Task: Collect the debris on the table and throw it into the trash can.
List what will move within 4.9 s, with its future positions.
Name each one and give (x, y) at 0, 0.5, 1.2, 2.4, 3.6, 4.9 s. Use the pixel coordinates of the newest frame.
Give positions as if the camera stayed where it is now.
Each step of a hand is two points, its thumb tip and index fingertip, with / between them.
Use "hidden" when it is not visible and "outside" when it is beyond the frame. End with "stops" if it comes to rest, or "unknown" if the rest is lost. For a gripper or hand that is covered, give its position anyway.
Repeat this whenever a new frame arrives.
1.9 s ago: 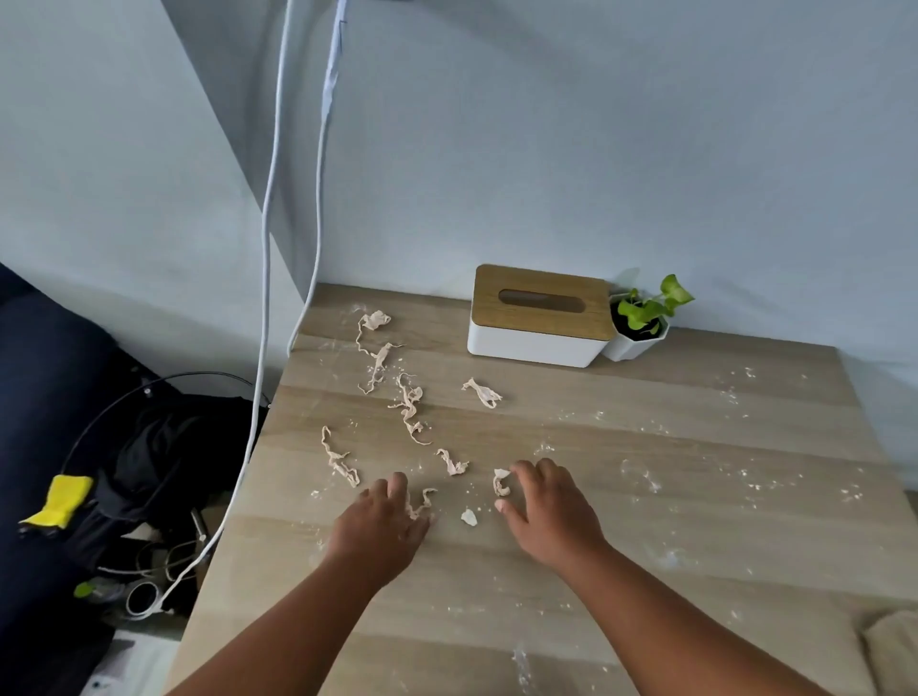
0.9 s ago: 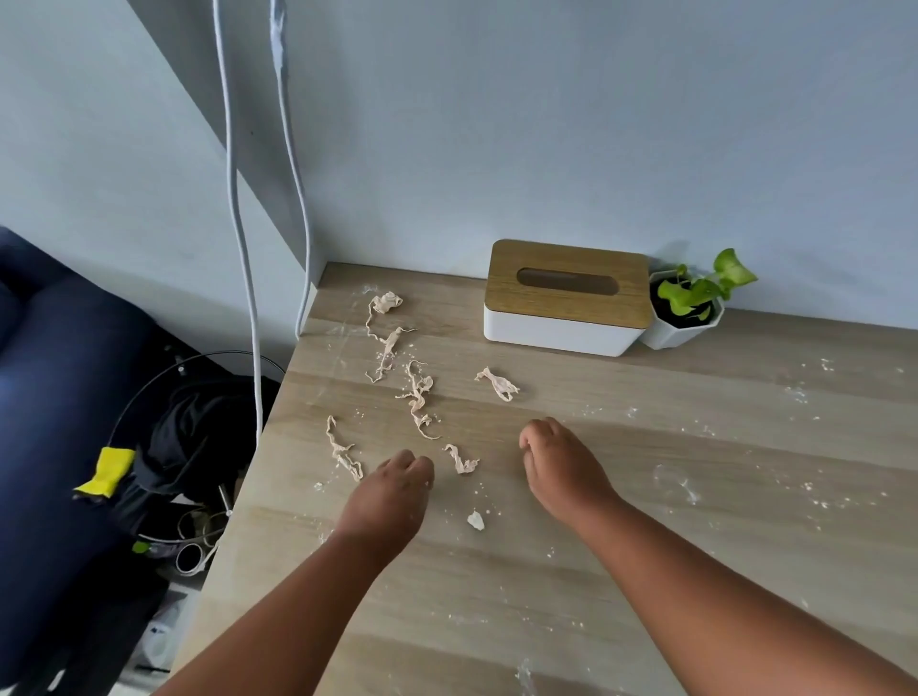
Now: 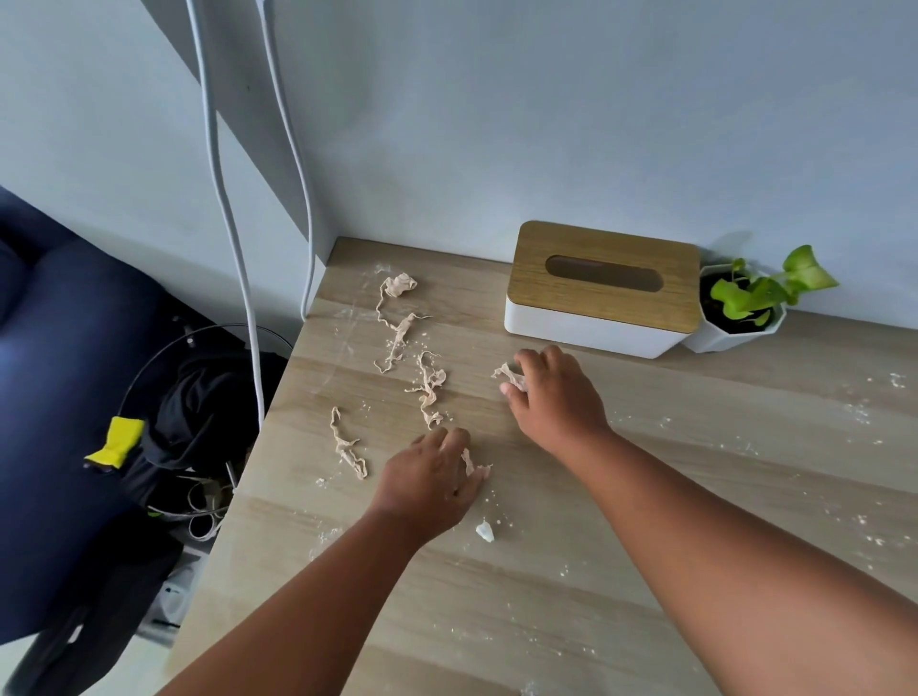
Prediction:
left hand: (484, 468)/(464, 449) (471, 478)/(461, 470) (428, 473)/(415, 486) (351, 456)/(340, 442) (312, 427)/(315, 441) (411, 329)/(386, 275)
right hand: (508, 387)/(521, 369) (533, 384)/(536, 383) (529, 441)/(541, 463) (481, 538)/(487, 528) (454, 522)/(431, 495) (419, 415)/(441, 367)

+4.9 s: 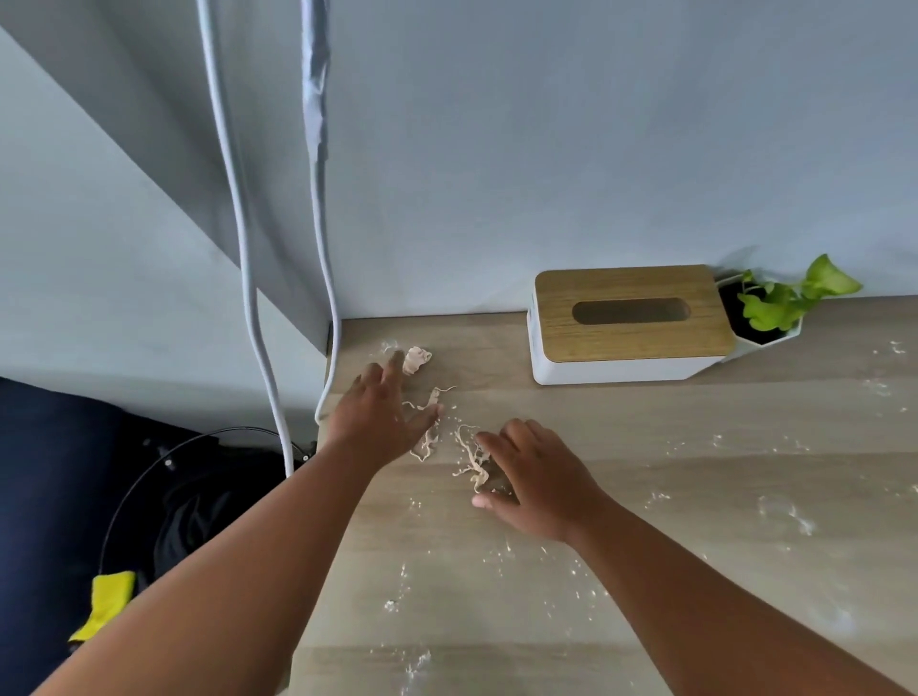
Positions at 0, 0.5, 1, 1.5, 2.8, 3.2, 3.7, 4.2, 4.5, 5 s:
tangled stringy beige scraps: (475, 462) (471, 456) (493, 456) (533, 473) (572, 488) (574, 512) hidden hidden hidden outside
crumpled stringy beige scraps: (423, 385) (417, 393) (404, 413) (405, 439) hidden (428, 488) hidden hidden hidden hidden
left hand: (441, 406)/(396, 353) (409, 393)/(397, 393) (389, 404)/(398, 404) (390, 447)/(402, 444) (428, 459)/(422, 456) (419, 495)/(416, 496) (467, 540)/(466, 552) (535, 564)/(552, 569) (572, 583)/(596, 587) (773, 694)/outside
right hand: (478, 500)/(484, 440) (489, 466)/(496, 462) (512, 462)/(504, 461) (538, 490)/(533, 496) (565, 495)/(574, 505) (570, 525)/(584, 534) (642, 580)/(655, 612) (773, 639)/(781, 653) outside outside

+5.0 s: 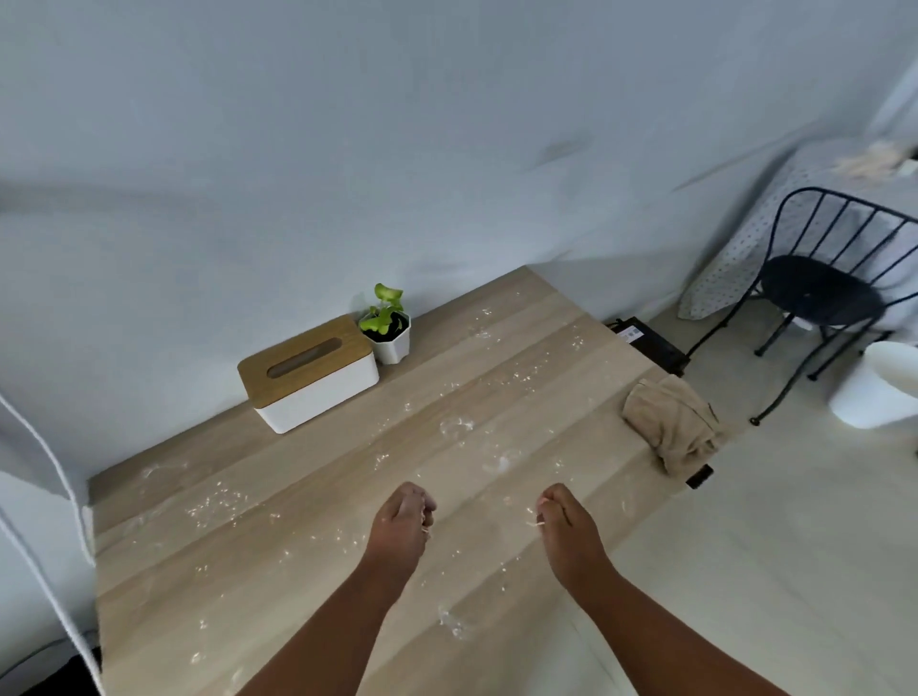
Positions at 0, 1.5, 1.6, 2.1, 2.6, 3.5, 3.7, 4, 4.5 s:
tangled stringy beige scraps: (539, 518) hidden hidden hidden hidden (747, 457) (731, 454) (701, 461) (683, 455)
crumpled stringy beige scraps: hidden hidden hidden hidden hidden (720, 455) (699, 456) (675, 464) (663, 459)
left hand: (416, 505)/(433, 515) (802, 467)/(824, 474) (816, 448)/(834, 456) (807, 406)/(823, 411) (789, 411)/(810, 410) (713, 453)/(718, 446) (692, 457)/(698, 447) (676, 468)/(671, 457) (664, 457)/(653, 455)
right hand: (546, 510)/(539, 519) outside outside (900, 435)/(896, 431) (861, 411)/(855, 413) (742, 452)/(747, 452) (726, 450)/(732, 449) (701, 461)/(701, 459) (688, 450)/(683, 449)

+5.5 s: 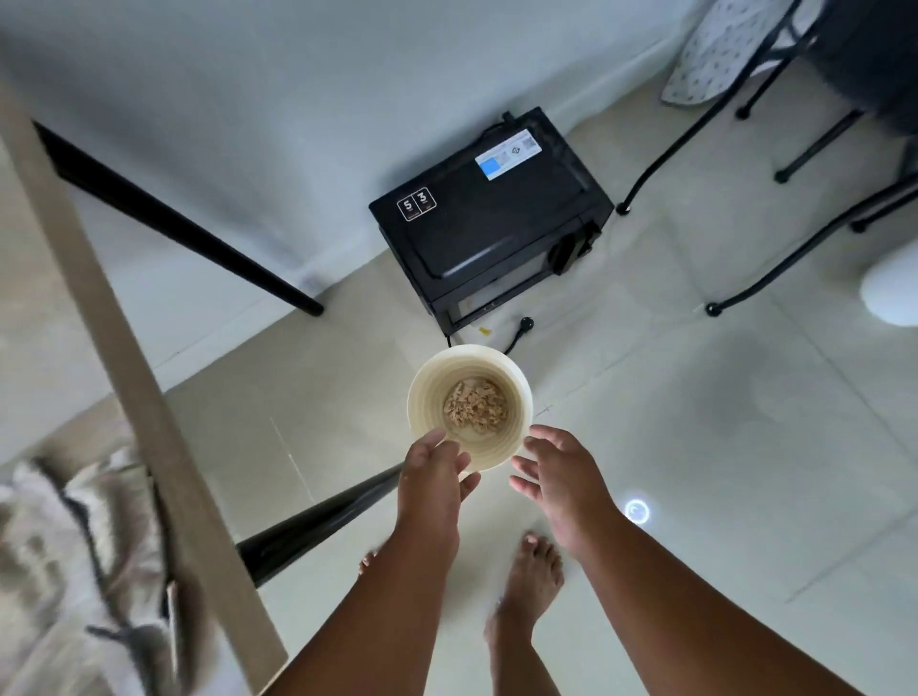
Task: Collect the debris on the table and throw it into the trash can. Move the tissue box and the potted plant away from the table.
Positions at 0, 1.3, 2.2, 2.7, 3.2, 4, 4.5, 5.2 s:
left hand: (453, 444)/(447, 428) outside outside outside outside outside outside outside
right hand: (530, 444)/(527, 427) outside outside outside outside outside outside outside

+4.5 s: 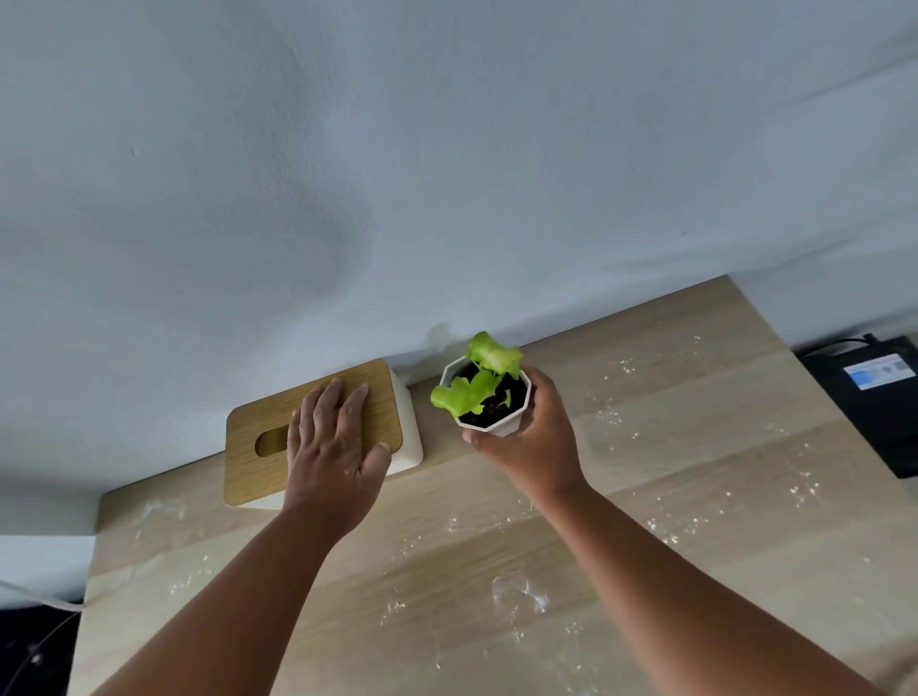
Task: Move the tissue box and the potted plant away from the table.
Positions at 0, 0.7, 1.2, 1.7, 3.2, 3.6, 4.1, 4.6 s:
white tissue box with wooden lid: (318, 435) (318, 435) (318, 435) (318, 435) (318, 435) (325, 436) (371, 436) (489, 414)
small green plant in white pot: (486, 395) (631, 345) (723, 309) (735, 307) stops
left hand: (380, 444)/(362, 391) (379, 448)/(363, 387) (380, 449)/(362, 388) (379, 447)/(361, 387) (220, 450)/(181, 429) (257, 486)/(230, 460) (302, 498)/(275, 467) (431, 474)/(408, 435)
right hand: (467, 435)/(509, 371) (597, 383)/(652, 327) (683, 335)/(753, 294) (693, 329)/(764, 293) (353, 471)/(404, 404) (348, 466)/(395, 404) (403, 478)/(456, 406) (545, 454)/(589, 387)

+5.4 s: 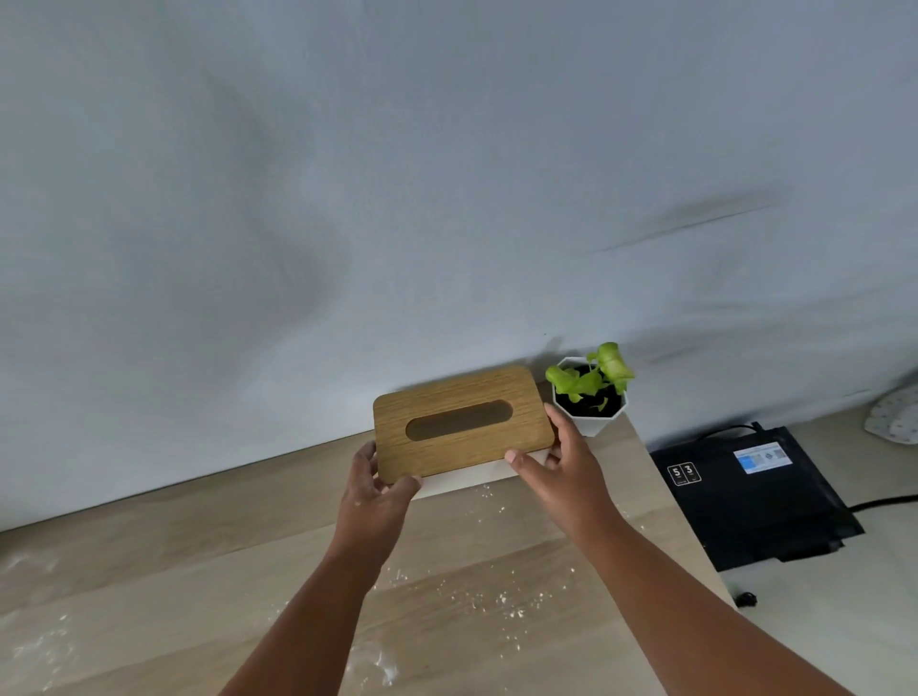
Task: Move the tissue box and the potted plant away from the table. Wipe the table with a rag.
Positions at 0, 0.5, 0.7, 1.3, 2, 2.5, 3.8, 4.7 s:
left hand: (416, 478)/(393, 441) (424, 466)/(401, 433) (426, 465)/(398, 432) (416, 533)/(370, 487) outside outside outside outside
right hand: (509, 453)/(545, 403) (515, 441)/(551, 390) (516, 439)/(551, 389) (539, 490)/(571, 435) outside outside outside outside

